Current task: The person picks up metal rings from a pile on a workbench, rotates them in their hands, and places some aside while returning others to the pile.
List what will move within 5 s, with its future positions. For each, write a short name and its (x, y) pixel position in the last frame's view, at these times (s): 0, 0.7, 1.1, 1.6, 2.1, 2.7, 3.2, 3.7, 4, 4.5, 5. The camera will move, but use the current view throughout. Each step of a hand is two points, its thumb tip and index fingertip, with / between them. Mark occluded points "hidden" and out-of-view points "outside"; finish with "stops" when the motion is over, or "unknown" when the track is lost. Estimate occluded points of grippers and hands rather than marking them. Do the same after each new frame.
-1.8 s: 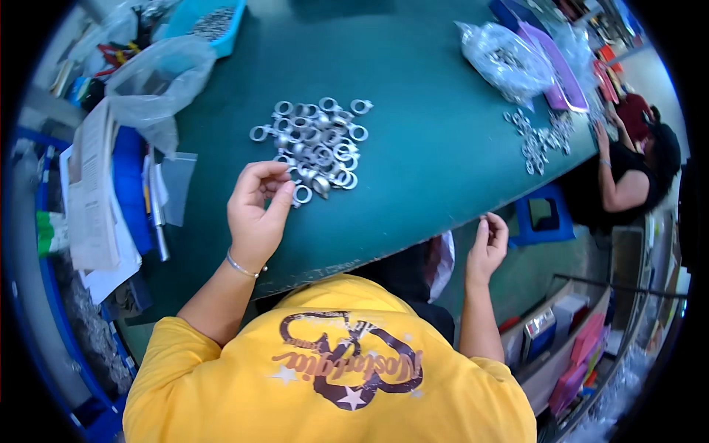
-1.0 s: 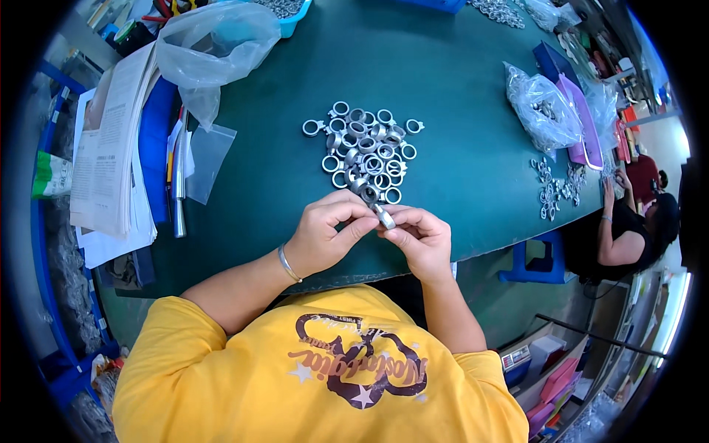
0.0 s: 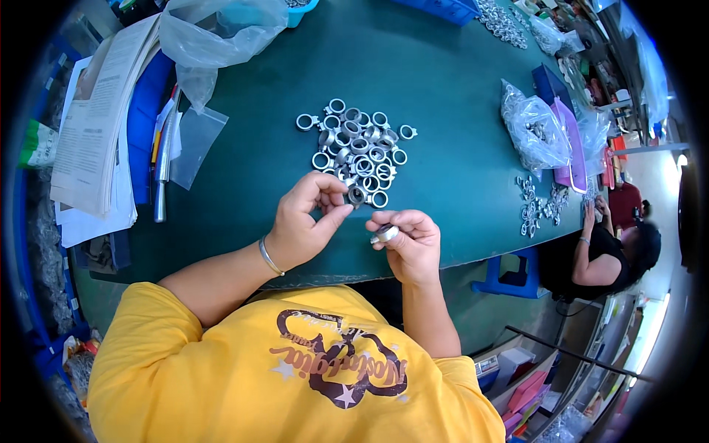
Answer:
silver metal ring: (357, 196) (357, 196) (366, 200) (368, 214) (367, 218) (368, 221) (372, 225) (401, 222) (395, 219) (385, 212) (387, 218)
left hand: (348, 211)/(342, 190) (341, 198)/(336, 179) (350, 207)/(350, 196) (358, 222)/(360, 208) (354, 227)/(357, 208) (351, 225)/(355, 215) (353, 226)/(360, 220) (336, 175)/(336, 174) (336, 177)/(336, 169) (338, 195)/(339, 184) (343, 214)/(351, 200)
right hand: (389, 233)/(394, 216) (400, 205)/(400, 180) (375, 206)/(378, 201) (383, 213)/(376, 205) (370, 233)/(373, 213) (358, 229)/(376, 209) (356, 230)/(375, 207) (403, 198)/(394, 188) (368, 172)/(372, 164) (353, 206)/(366, 199) (354, 213)/(363, 193)

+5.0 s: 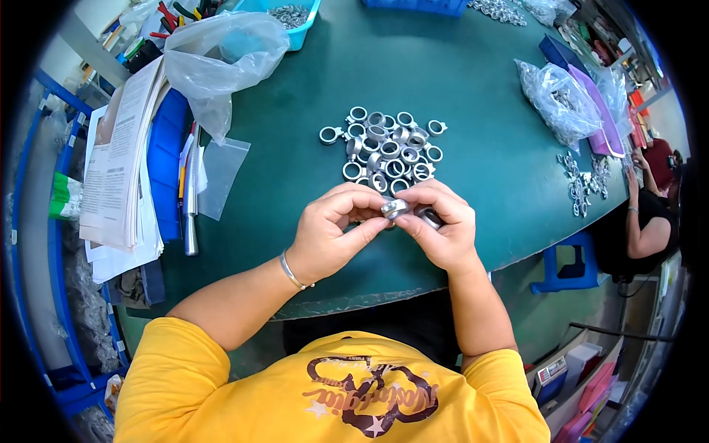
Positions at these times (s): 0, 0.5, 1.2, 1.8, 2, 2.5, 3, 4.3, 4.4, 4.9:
silver metal ring: (400, 187) (400, 187) (419, 207) (407, 227) (406, 227) (404, 239) (526, 282) hidden hidden hidden
left hand: (382, 222)/(388, 205) (378, 215)/(385, 200) (376, 210)/(379, 203) (391, 229)/(398, 217) (393, 237)/(396, 227) (390, 244)/(394, 239) (373, 214)/(370, 208) (373, 203)/(377, 199) (374, 203)/(377, 200) (384, 220)/(380, 209)
right hand: (394, 220)/(399, 195) (395, 225)/(403, 206) (426, 220)/(427, 208) (404, 242)/(406, 235) (401, 242)/(405, 235) (410, 246)/(413, 218) (542, 271)/(527, 261) (388, 208)/(393, 200) (388, 209)/(393, 202) (417, 198)/(410, 187)

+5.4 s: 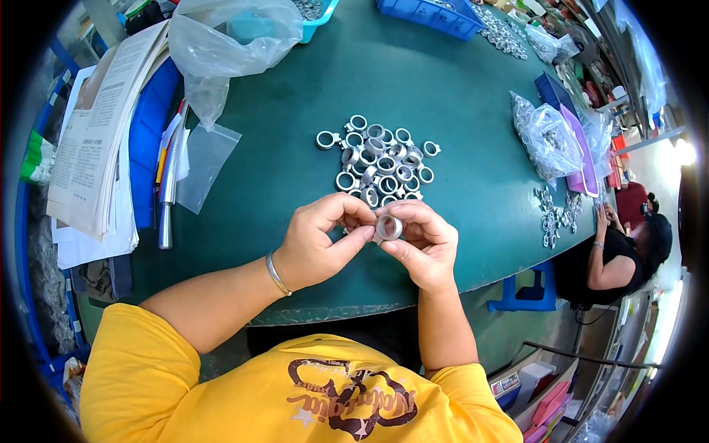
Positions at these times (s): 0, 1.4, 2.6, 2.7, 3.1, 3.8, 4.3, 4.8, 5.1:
silver metal ring: (388, 228) (426, 236) (434, 238) hidden hidden hidden hidden hidden hidden
silver metal ring: hidden (394, 226) (448, 225) (458, 232) hidden hidden hidden hidden hidden
silver metal ring: hidden (411, 201) (411, 201) (411, 201) (399, 209) (388, 237) (436, 224) hidden hidden
silver metal ring: hidden hidden hidden hidden hidden hidden hidden (389, 193) (376, 210)
left hand: (368, 231)/(370, 222) (372, 233)/(376, 218) (365, 232)/(364, 210) (364, 229)/(363, 209) (372, 230)/(370, 218) (375, 247)/(380, 239) (360, 220)/(362, 205) (360, 215)/(363, 203) (368, 227)/(368, 214)
right hand: (383, 244)/(389, 209) (394, 229)/(401, 218) (447, 224)/(444, 200) (455, 207)/(450, 199) (397, 225)/(402, 220) (388, 240)/(380, 228) (438, 227)/(443, 204) (388, 207)/(390, 201) (379, 229)/(380, 220)

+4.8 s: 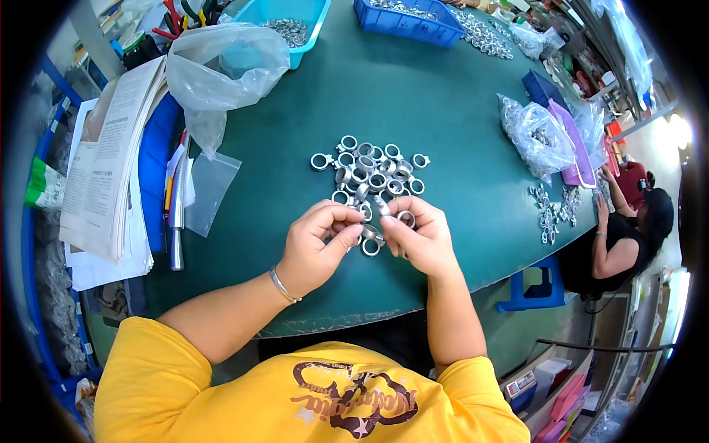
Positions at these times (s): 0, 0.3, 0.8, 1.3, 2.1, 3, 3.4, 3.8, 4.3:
silver metal ring: (382, 207) (370, 225) (375, 237) (392, 226) hidden hidden hidden hidden hidden
silver metal ring: hidden hidden hidden (369, 231) (369, 231) (376, 230) (402, 241) (398, 230) (387, 256)
silver metal ring: hidden hidden hidden hidden hidden (373, 217) (389, 231) (401, 235) (416, 240)
left hand: (356, 230)/(358, 219) (364, 241)/(364, 229) (366, 246)/(370, 238) (355, 235)/(352, 222) (332, 217)/(331, 205) (356, 257)/(360, 217) (356, 254)/(358, 226) (362, 259)/(362, 232) (378, 270)/(375, 259)
right hand: (382, 221)/(384, 215) (375, 242)/(375, 233) (383, 230)/(371, 216) (407, 235)/(398, 205) (448, 315)/(444, 314) (372, 235)/(379, 224) (390, 242)/(399, 234) (397, 243)/(401, 240) (388, 265)/(390, 260)

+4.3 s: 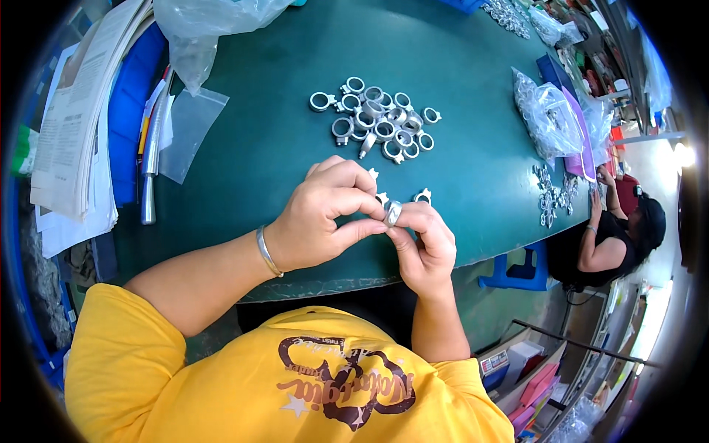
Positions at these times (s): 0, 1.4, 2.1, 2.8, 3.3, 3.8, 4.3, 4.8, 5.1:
silver metal ring: (392, 214) (394, 220) (391, 225) (449, 219) (438, 226) (425, 234) (415, 233) (414, 237) (413, 240)
silver metal ring: (423, 198) (423, 198) (423, 198) (423, 198) (419, 197) (392, 216) (392, 221) hidden hidden
silver metal ring: (380, 200) (380, 200) (380, 200) (380, 200) (380, 200) (378, 202) (375, 202) (373, 203) (394, 208)
left hand: (379, 230)/(378, 217) (384, 241)/(383, 215) (378, 214)/(380, 207) (364, 189)/(371, 183) (366, 192)/(370, 185) (378, 232)/(381, 220) (374, 220)/(378, 211) (359, 182)/(356, 169) (380, 215)/(374, 204)
right hand: (389, 225)/(394, 219) (398, 218)/(398, 202) (403, 218)/(393, 216) (462, 203)/(436, 220) (411, 208)/(419, 200) (404, 216)/(408, 211) (393, 233)/(389, 208) (374, 219)/(379, 207) (385, 228)/(391, 218)

